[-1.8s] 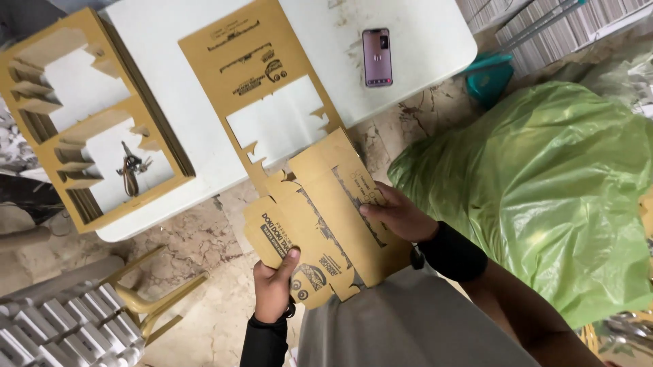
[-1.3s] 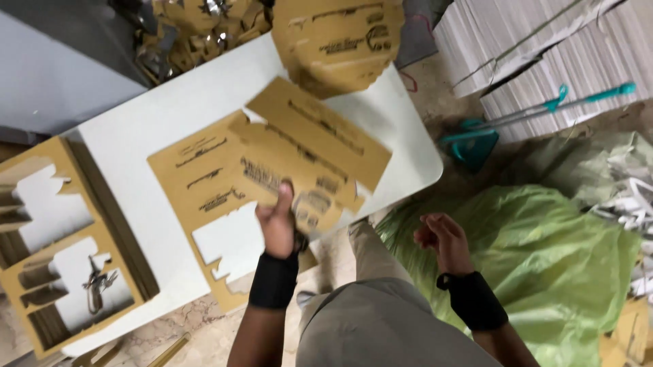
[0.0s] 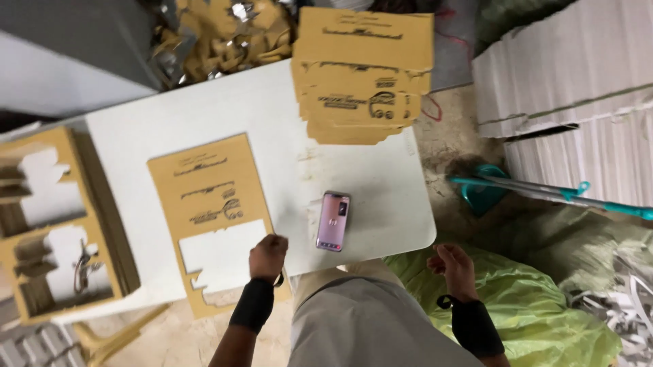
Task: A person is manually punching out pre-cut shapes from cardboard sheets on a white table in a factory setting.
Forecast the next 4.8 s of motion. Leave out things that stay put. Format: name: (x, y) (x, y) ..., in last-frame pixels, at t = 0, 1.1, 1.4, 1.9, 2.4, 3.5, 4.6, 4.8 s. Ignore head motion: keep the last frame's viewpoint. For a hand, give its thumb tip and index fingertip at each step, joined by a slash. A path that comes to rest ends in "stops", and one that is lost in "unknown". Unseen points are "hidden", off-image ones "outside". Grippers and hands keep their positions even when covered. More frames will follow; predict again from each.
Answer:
brown die-cut cardboard sheets with one window: (216, 226) (233, 213) (222, 227) (175, 244) (158, 246) (158, 274) (188, 251) (188, 254)
left hand: (283, 240)/(284, 245) (265, 300)/(265, 289) (249, 307)/(253, 292) (148, 338)/(161, 290) outside (154, 301)/(133, 260) (211, 268)/(209, 250) (206, 271)/(209, 257)
right hand: (439, 248)/(434, 250) (365, 337)/(366, 339) (375, 338)/(376, 340) (296, 305)/(299, 305) (250, 317)/(272, 280) (172, 359)/(168, 364) (239, 346)/(245, 322) (236, 353)/(241, 337)

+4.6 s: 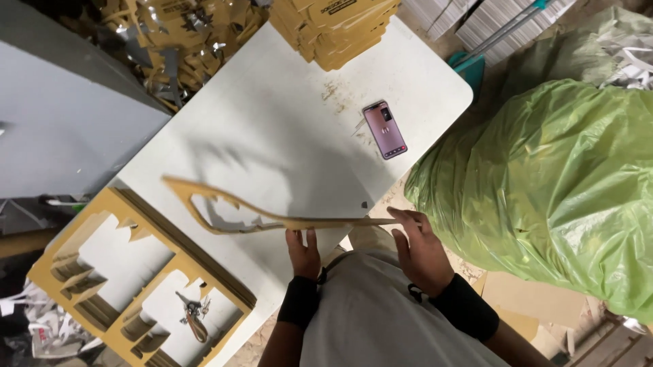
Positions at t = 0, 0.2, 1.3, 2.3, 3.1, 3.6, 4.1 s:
brown die-cut cardboard sheets with one window: (286, 220) (288, 218) (294, 202) (258, 177) (282, 184) (282, 185) (289, 184)
left hand: (312, 228)/(299, 216) (311, 229)/(304, 220) (299, 216)/(295, 213) (248, 192)/(238, 173) (298, 265)/(283, 262) (317, 274)/(294, 269) (302, 271)/(299, 272)
right hand: (397, 231)/(388, 209) (401, 231)/(394, 221) (385, 218)/(389, 204) (351, 187)/(346, 183) (343, 194)/(350, 187) (339, 194)/(349, 188) (361, 183)/(364, 184)

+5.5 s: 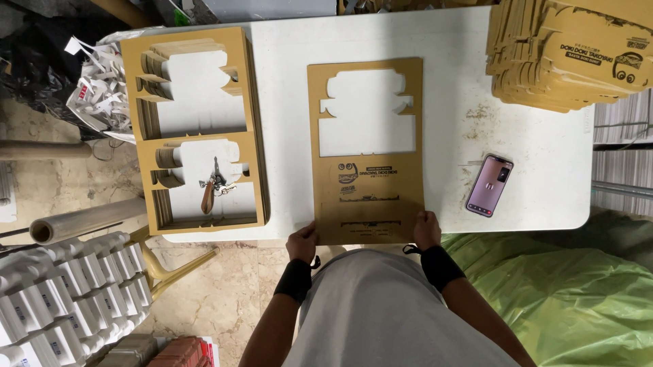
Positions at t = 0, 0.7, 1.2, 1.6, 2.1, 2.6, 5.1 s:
brown die-cut cardboard sheets with one window: (368, 157) (369, 156) (361, 118) (361, 112) (362, 111) (367, 146) (360, 157)
left hand: (319, 231)/(314, 224) (335, 247)/(317, 222) (324, 209)/(308, 183) (319, 201)/(307, 177) (316, 181)/(311, 181) (319, 213)/(316, 210) (336, 219)/(321, 212)
right hand: (422, 211)/(421, 213) (401, 230)/(425, 204) (407, 203)/(407, 179) (407, 197)/(405, 176) (397, 193)/(406, 176) (417, 218)/(424, 198) unknown

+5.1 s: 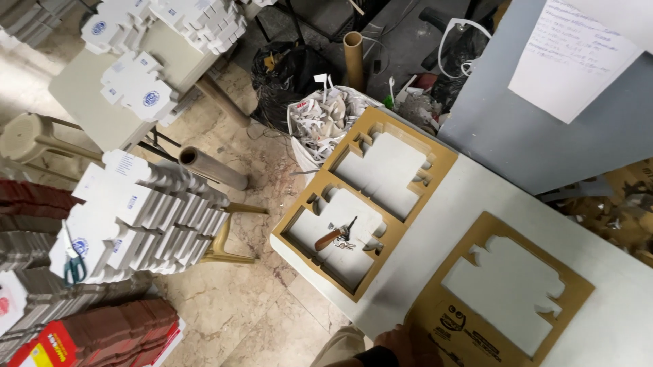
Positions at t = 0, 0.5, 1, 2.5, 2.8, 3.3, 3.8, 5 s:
brown die-cut cardboard sheets with one window: (488, 324) (492, 324) (481, 323) (468, 328) (468, 326) (467, 324) (458, 321) (470, 338)
left hand: (426, 358)/(408, 334) (407, 357)/(399, 354) (410, 363)/(409, 339) (374, 351)/(382, 359) (371, 352)/(383, 358) (383, 350)/(365, 341) (377, 353)/(367, 332) outside

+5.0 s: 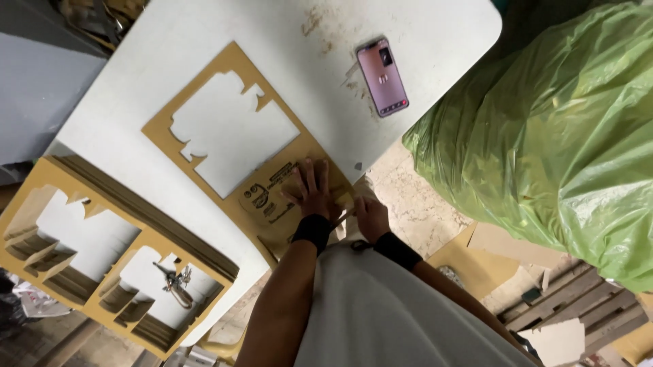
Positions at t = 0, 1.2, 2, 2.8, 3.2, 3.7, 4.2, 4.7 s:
left hand: (333, 206)/(325, 162) (242, 223)/(223, 227) (248, 210)/(236, 211) (237, 208)/(243, 208) (242, 210)/(237, 212) (241, 214)/(231, 225) (250, 214)/(247, 224) (249, 228)/(238, 223)
right hand: (358, 195)/(356, 214) (345, 194)/(354, 185) (352, 187)/(360, 181) (351, 188)/(360, 182) (354, 192)/(362, 182) (244, 209)/(262, 220) (278, 208)/(280, 208) (251, 230)/(269, 233)

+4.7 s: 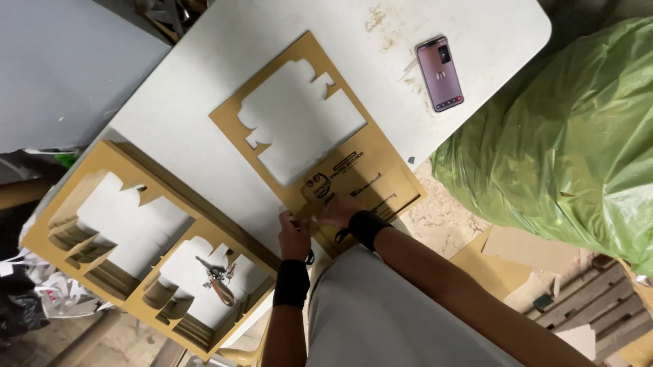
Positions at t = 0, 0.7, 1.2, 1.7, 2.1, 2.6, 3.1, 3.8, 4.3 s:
left hand: (303, 218)/(290, 213) (309, 220)/(304, 226) (315, 217)/(306, 226) (318, 211)/(311, 219) (325, 213)/(307, 219) (310, 208)/(288, 196) (313, 201)/(284, 188) (315, 212)/(301, 213) (315, 211)/(295, 211)
right hand: (314, 217)/(334, 219) (320, 222)/(335, 222) (329, 224)/(342, 228) (334, 228)/(347, 230) (343, 222)/(352, 221) (338, 222)/(344, 222) (328, 227)/(337, 227) (394, 148)/(403, 141) (387, 143)/(392, 143)

